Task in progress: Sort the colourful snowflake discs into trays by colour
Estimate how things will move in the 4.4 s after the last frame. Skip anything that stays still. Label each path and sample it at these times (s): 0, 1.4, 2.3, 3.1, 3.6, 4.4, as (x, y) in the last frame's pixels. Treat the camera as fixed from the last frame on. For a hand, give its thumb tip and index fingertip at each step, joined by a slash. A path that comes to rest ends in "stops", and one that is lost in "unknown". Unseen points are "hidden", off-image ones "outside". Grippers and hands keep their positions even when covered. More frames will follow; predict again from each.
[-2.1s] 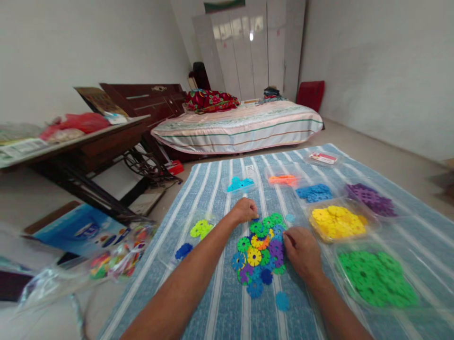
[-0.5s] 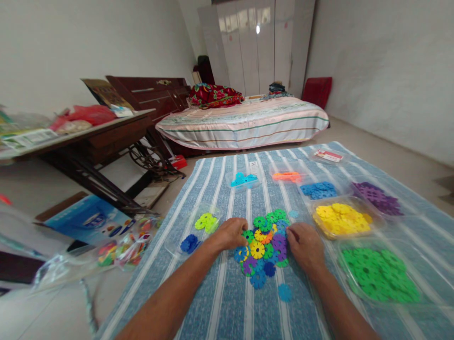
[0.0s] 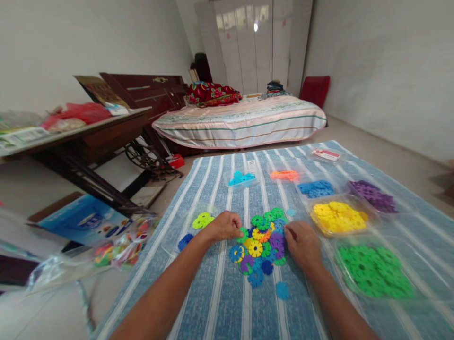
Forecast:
dark blue snowflake disc: (267, 267) (267, 267) (270, 274) (190, 244) hidden hidden
left hand: (243, 237)/(240, 232) (246, 237)/(247, 235) (265, 278)/(266, 278) (190, 236)/(192, 236) (234, 263)/(237, 254) (292, 188)/(289, 187)

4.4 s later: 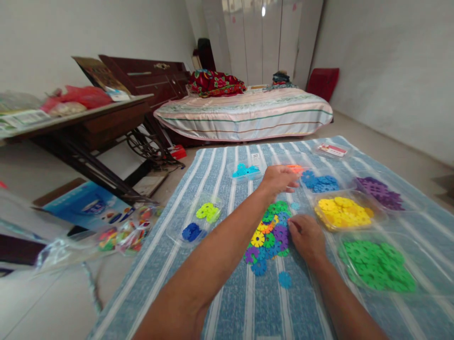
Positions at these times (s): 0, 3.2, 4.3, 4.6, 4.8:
yellow snowflake disc: (258, 239) (346, 200) hidden hidden hidden
left hand: (299, 181)/(295, 180) (345, 194)/(342, 198) (249, 238)/(246, 238) (253, 238)/(251, 236) (253, 239)/(251, 236)

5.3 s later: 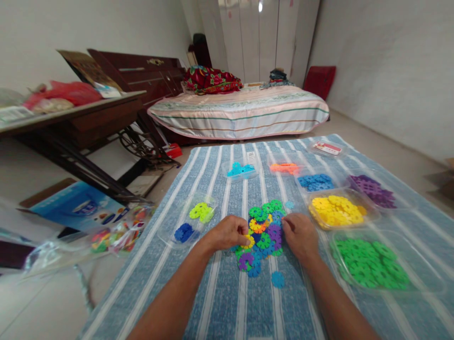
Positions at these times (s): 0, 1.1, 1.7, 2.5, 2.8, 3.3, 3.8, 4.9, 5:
light blue snowflake disc: hidden hidden hidden hidden hidden (255, 238) (217, 231) hidden hidden
left hand: (249, 245)/(244, 241) (234, 246)/(238, 245) (232, 248)/(238, 245) (235, 235)/(239, 233) (254, 243)/(257, 239) (253, 245)/(254, 241) (216, 228)/(217, 231) (237, 220)/(238, 222) (233, 236)/(235, 237)

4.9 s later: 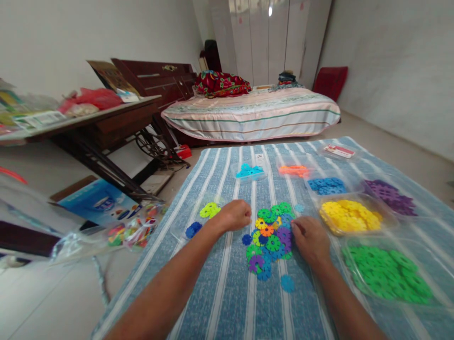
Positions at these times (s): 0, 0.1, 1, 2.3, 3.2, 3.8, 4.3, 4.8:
dark blue snowflake disc: (247, 240) (247, 240) (198, 231) hidden hidden hidden hidden hidden
purple snowflake disc: (257, 263) (257, 263) (257, 263) (257, 263) (257, 263) (257, 263) (288, 239) (375, 182)
left hand: (246, 220)/(247, 223) (242, 236)/(244, 237) (194, 228)/(196, 231) (259, 240)/(264, 239) (201, 224)/(203, 229) (252, 269)/(253, 265) (288, 234)/(287, 236) (369, 184)/(367, 188)

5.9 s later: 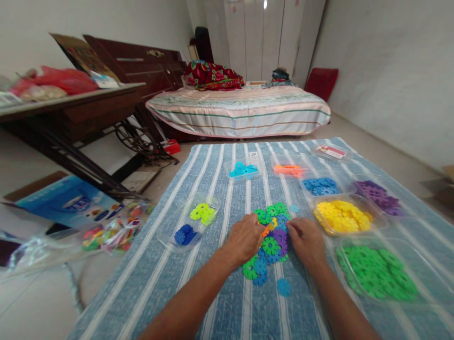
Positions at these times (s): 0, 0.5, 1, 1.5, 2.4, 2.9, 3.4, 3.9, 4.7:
orange snowflake disc: (265, 230) (263, 212) (287, 167) hidden hidden hidden hidden hidden hidden
yellow snowflake disc: (255, 226) (255, 226) (255, 226) (255, 226) (288, 208) hidden hidden hidden hidden
lime green snowflake disc: (254, 241) (254, 241) (254, 241) (254, 241) (254, 241) (254, 241) (255, 241) (226, 217) (204, 212)
left hand: (263, 236)/(263, 237) (261, 209)/(260, 214) (270, 184)/(271, 187) (254, 226)/(251, 224) (285, 206)/(285, 205) (299, 195)/(301, 197) (250, 243)/(253, 239) (226, 215)/(225, 219) (236, 227)/(234, 232)

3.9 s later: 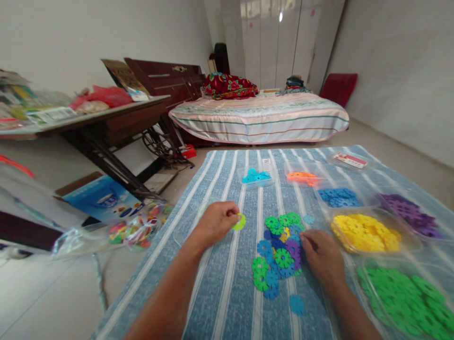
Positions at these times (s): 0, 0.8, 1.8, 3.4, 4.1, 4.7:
lime green snowflake disc: (239, 222) (218, 215) hidden hidden hidden hidden
left hand: (239, 220)/(239, 224) (249, 232)/(247, 237) (326, 246)/(326, 244) (314, 272)/(315, 277) (285, 305)/(286, 309) (302, 315)/(303, 301)

